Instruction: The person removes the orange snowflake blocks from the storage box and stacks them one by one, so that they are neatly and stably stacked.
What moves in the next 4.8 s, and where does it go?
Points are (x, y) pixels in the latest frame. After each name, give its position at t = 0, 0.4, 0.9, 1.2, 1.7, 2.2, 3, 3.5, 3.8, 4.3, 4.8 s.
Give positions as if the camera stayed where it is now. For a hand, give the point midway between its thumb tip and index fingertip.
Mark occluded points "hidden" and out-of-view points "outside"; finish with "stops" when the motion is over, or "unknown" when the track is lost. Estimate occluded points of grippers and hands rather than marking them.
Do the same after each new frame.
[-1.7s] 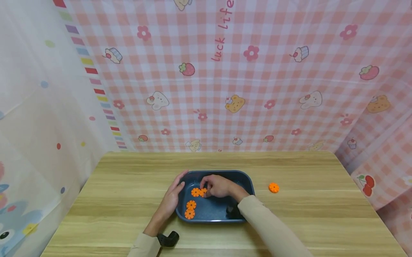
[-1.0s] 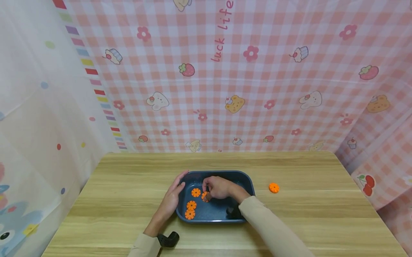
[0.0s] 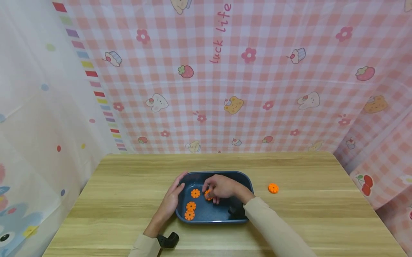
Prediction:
orange snowflake block: (209, 195) (211, 190) (216, 187) (222, 181) (241, 175) (261, 175) (275, 183) (274, 185) stops
right hand: (205, 192) (209, 188) (214, 185) (218, 180) (237, 175) (255, 175) (270, 181) (269, 184) stops

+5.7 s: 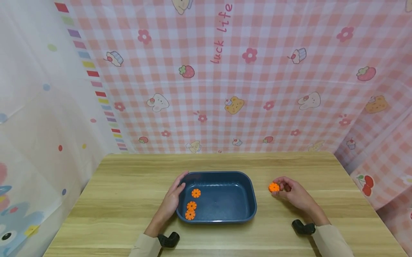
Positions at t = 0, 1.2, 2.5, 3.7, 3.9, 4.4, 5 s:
right hand: (269, 185) (238, 164) (194, 190) (196, 191) stops

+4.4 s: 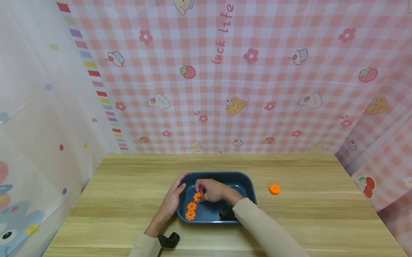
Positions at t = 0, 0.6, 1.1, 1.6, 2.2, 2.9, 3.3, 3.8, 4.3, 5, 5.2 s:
orange snowflake block: (198, 197) (200, 195) (203, 190) (207, 187) (218, 180) (248, 176) (265, 177) (275, 180) (277, 184) stops
right hand: (198, 193) (197, 192) (201, 187) (204, 185) (215, 179) (244, 176) (260, 176) (270, 179) (272, 182) (270, 184) (270, 184)

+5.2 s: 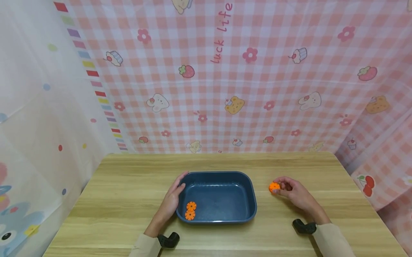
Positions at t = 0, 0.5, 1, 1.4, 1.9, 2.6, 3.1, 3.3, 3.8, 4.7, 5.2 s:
right hand: (270, 184) (270, 184) (269, 184) (269, 184) (262, 175) (223, 172) (199, 183) (195, 188) (191, 197) (192, 201) (193, 201)

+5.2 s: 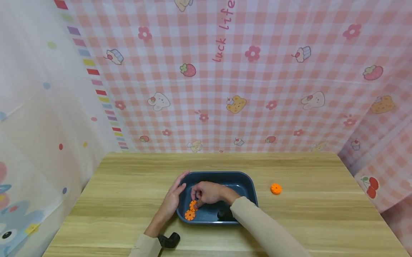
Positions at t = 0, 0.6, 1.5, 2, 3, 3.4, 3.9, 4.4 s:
orange snowflake block: (193, 206) (194, 205) (205, 194) (216, 189) (240, 177) (257, 175) (273, 178) (279, 182)
right hand: (194, 201) (195, 200) (203, 189) (214, 185) (237, 177) (252, 174) (267, 177) (274, 180)

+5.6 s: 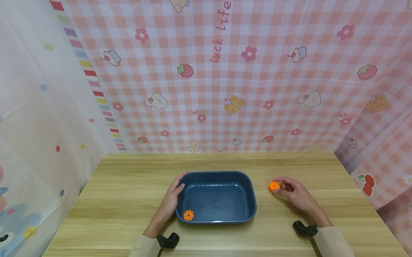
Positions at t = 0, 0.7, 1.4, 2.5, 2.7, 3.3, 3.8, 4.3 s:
right hand: (270, 184) (270, 184) (270, 184) (250, 168) (239, 166) (210, 171) (190, 182) (188, 199)

